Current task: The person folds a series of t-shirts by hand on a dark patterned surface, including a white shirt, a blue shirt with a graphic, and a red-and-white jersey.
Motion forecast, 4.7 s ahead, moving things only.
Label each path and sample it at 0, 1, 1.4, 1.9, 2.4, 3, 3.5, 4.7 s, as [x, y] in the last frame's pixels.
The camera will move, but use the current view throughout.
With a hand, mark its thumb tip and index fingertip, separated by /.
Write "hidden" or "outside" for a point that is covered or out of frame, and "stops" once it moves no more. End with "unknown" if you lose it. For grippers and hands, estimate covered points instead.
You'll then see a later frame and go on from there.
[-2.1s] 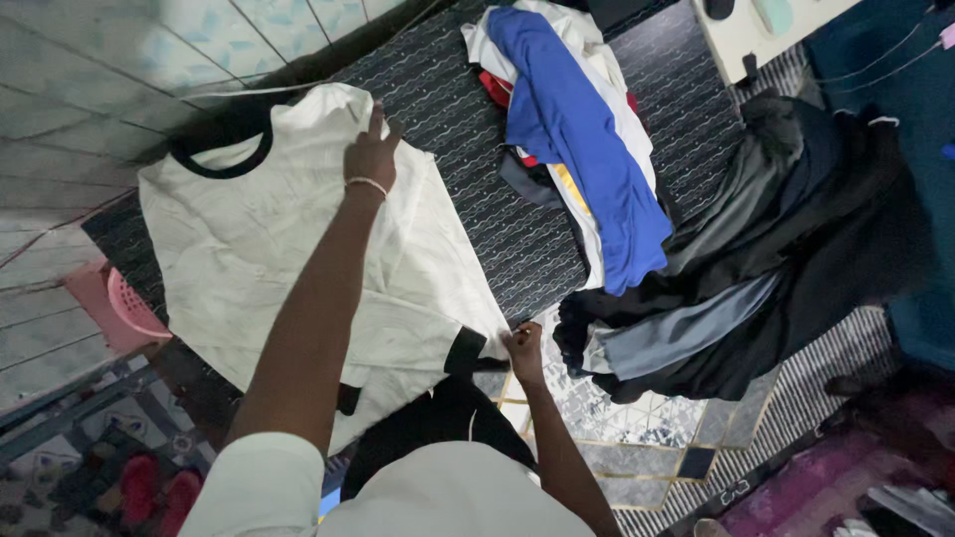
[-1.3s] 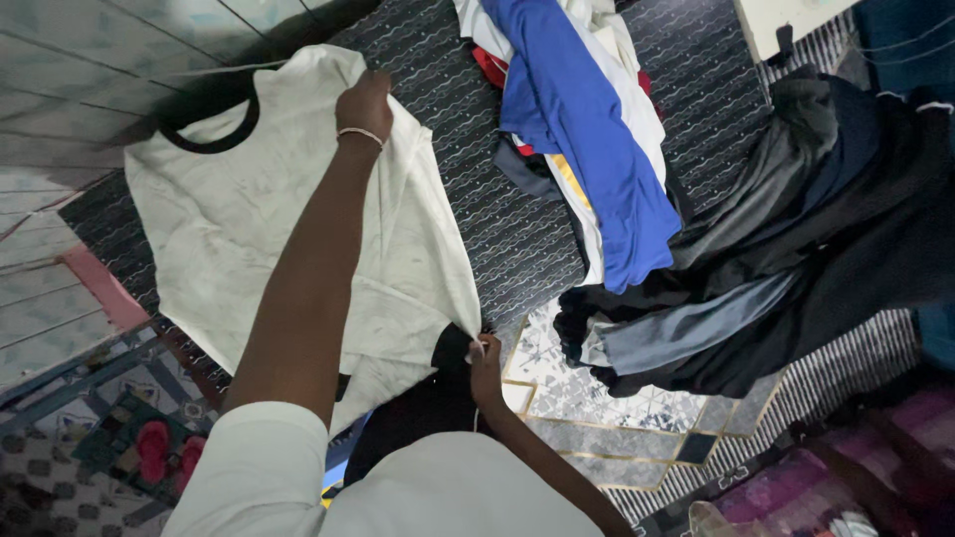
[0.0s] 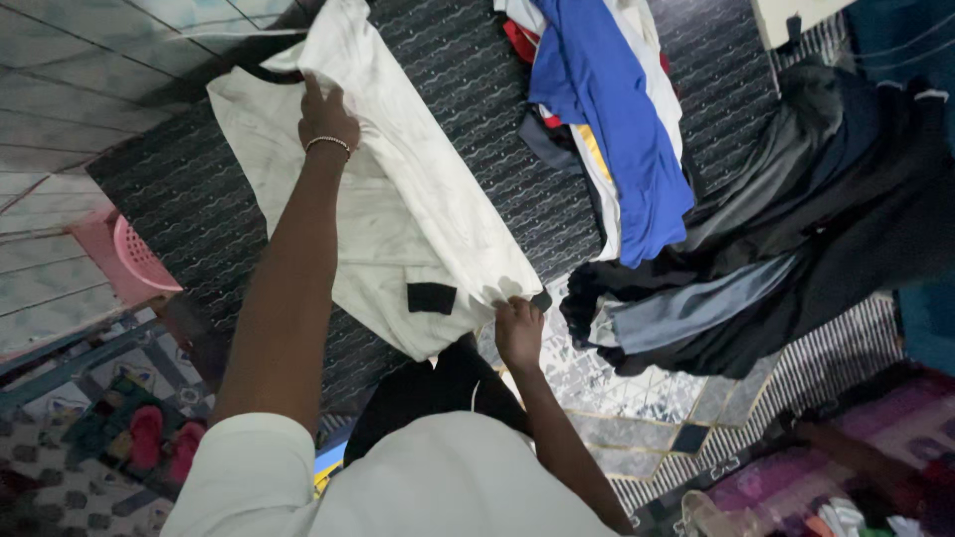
white long-sleeve shirt with black trim: [380, 201] [386, 214] [410, 193] [420, 186] [414, 188] [413, 179] [406, 175] [339, 234]
left hand: [348, 121]/[339, 93] [269, 175]/[269, 181] [285, 95]/[292, 86] [381, 146]/[357, 102] [364, 132]/[365, 94] [350, 116]/[358, 81] [371, 125]/[334, 87] [248, 228]/[192, 235]
right hand: [498, 313]/[496, 303] [436, 375]/[432, 363] [497, 333]/[495, 327] [521, 319]/[529, 310] [527, 324]/[526, 318] [533, 326]/[539, 314] [539, 320]/[546, 315] [495, 233]/[497, 228]

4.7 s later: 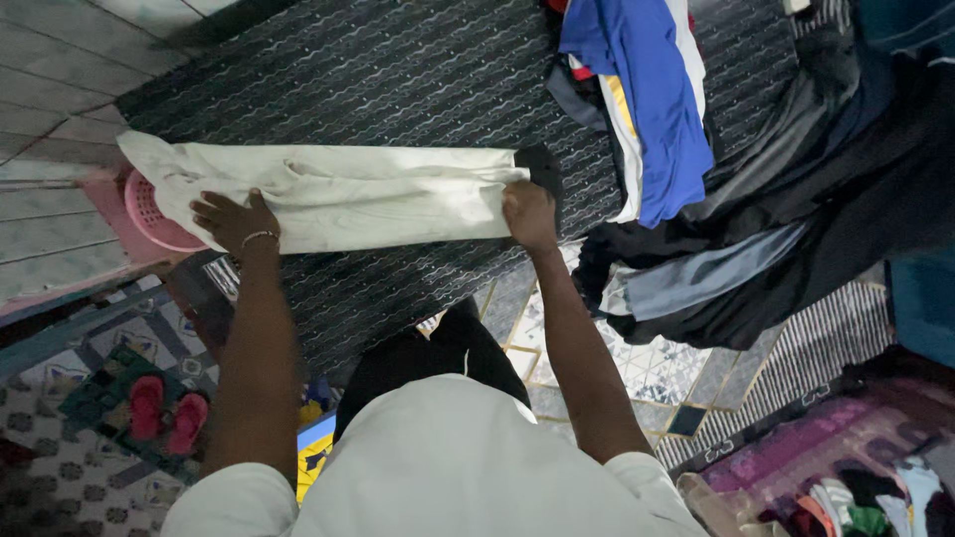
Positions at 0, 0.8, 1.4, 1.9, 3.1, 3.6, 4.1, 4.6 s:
white long-sleeve shirt with black trim: [346, 197] [346, 202] [380, 189] [382, 194] [406, 187] [415, 187] stops
left hand: [255, 189]/[198, 193] [263, 203]/[208, 209] [210, 228]/[166, 240] [222, 228]/[195, 212] [428, 241]/[433, 212] [351, 231]/[319, 213] [353, 215]/[326, 204] [343, 206]/[327, 205]
right hand: [503, 201]/[506, 197] [540, 178]/[548, 165] [534, 185]/[543, 154] [466, 239]/[475, 210] [471, 226]/[457, 220] [457, 207]/[468, 192] [438, 190]/[451, 180] [445, 193]/[443, 181]

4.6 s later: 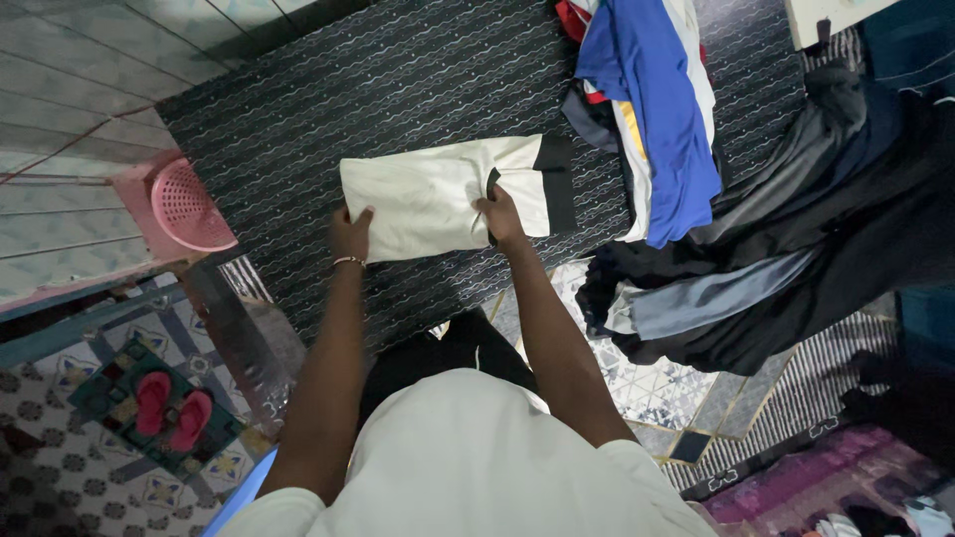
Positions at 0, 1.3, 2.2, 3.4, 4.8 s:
white long-sleeve shirt with black trim: [445, 195] [417, 195] [457, 170] [453, 168] [449, 214]
left hand: [372, 207]/[356, 204] [371, 212]/[355, 199] [474, 202]/[468, 174] [461, 203]/[451, 162] [451, 240]/[448, 207]
right hand: [474, 201]/[473, 189] [426, 249]/[424, 224] [498, 225]/[501, 210] [466, 176]/[483, 140] [461, 223]/[477, 192]

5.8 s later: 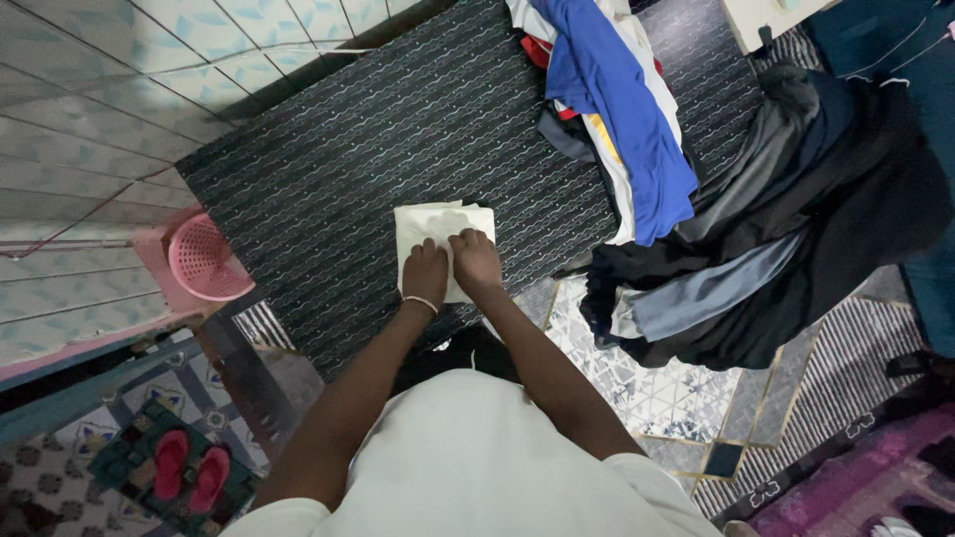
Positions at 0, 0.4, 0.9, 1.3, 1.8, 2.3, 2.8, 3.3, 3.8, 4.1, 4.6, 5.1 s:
white long-sleeve shirt with black trim: [445, 243] [446, 240] [447, 241] [448, 248] [449, 254] [429, 267] [420, 273] [396, 287] [387, 293] [415, 304] [406, 313] [314, 259]
left hand: [438, 264]/[439, 253] [441, 260]/[441, 257] [444, 268]/[444, 261] [444, 275]/[441, 252] [438, 285]/[438, 266] [411, 298]/[416, 300] [409, 306]/[407, 291] [334, 309]/[354, 297] [377, 318]/[366, 314] [405, 327]/[401, 327] [393, 347]/[390, 335] [294, 289]/[287, 281]
right hand: [458, 253]/[453, 241] [463, 260]/[455, 242] [463, 259]/[456, 243] [474, 259]/[479, 238] [471, 261]/[489, 253] [446, 295]/[444, 290] [438, 306]/[440, 327] [427, 287]/[431, 288] [397, 262]/[406, 240] [422, 284]/[425, 269] [434, 283]/[404, 267] [365, 231]/[366, 220]

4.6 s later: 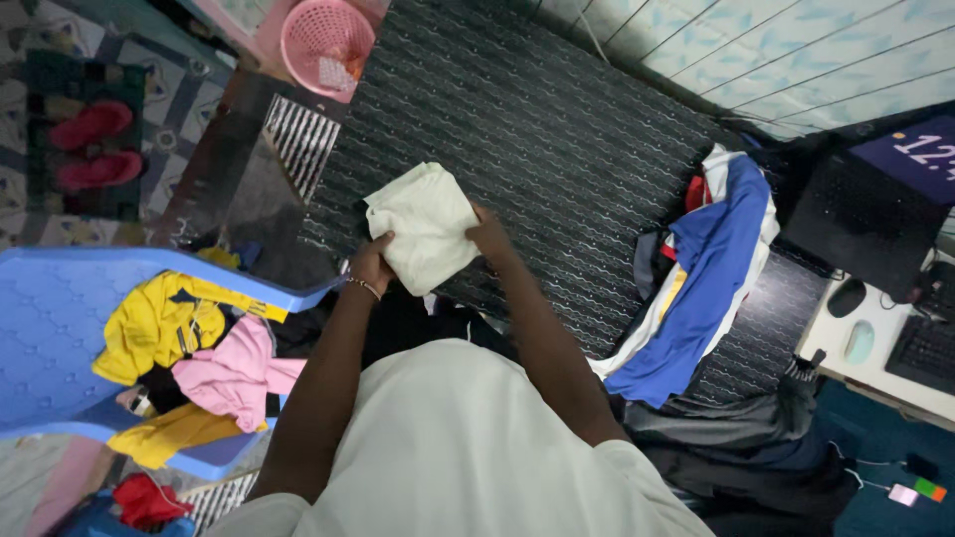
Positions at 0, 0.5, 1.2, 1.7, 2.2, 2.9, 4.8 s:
white long-sleeve shirt with black trim: [424, 227] [423, 126] [421, 21] [428, 13] [437, 9] stops
blue t-shirt: [709, 276] [709, 276] [709, 276] [709, 276] [709, 276] [709, 292] [526, 241]
left hand: [393, 233]/[396, 226] [391, 119]/[390, 110] [392, 38]/[402, 51] [452, 79]/[445, 61] [486, 214]/[492, 210] [525, 267]/[531, 261] [451, 269]/[464, 262]
right hand: [466, 234]/[462, 202] [475, 151]/[484, 147] [450, 171]/[458, 167] [465, 176]/[468, 169] [537, 238]/[536, 236] [674, 345]/[685, 347] [483, 247]/[493, 240]

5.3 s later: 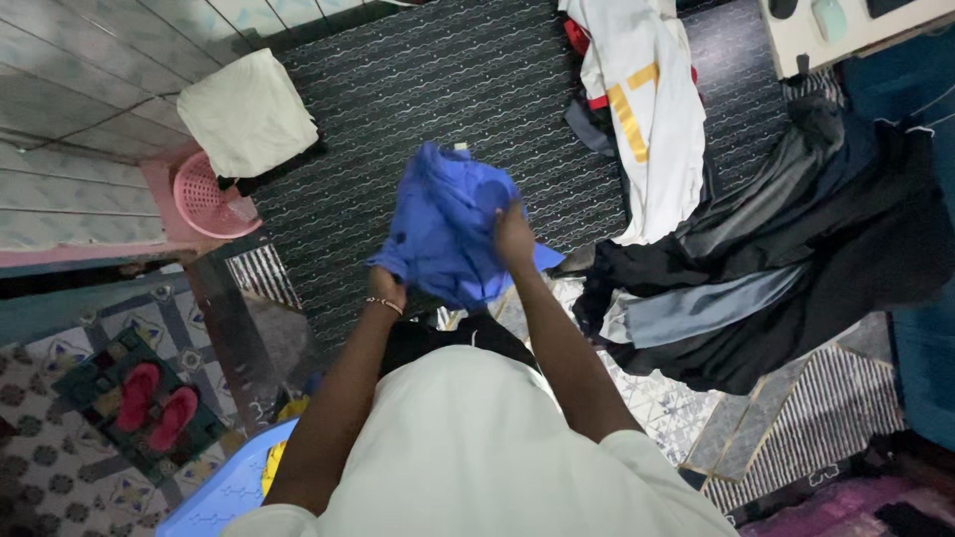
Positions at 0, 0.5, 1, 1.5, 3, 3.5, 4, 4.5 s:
blue t-shirt: [452, 224] [444, 244] [471, 144] [487, 144] [529, 175] [550, 213] [565, 237] [569, 253]
left hand: [389, 246]/[398, 242] [335, 237]/[353, 230] [352, 168]/[333, 150] [469, 269]/[469, 257] [604, 286]/[588, 290] [606, 292]/[611, 270] [574, 286]/[581, 269] [572, 311]/[571, 309]
right hand: [498, 210]/[509, 196] [540, 228]/[554, 226] [564, 155]/[586, 131] [549, 248]/[538, 246] [550, 248]/[545, 230] [570, 236]/[565, 215] stops

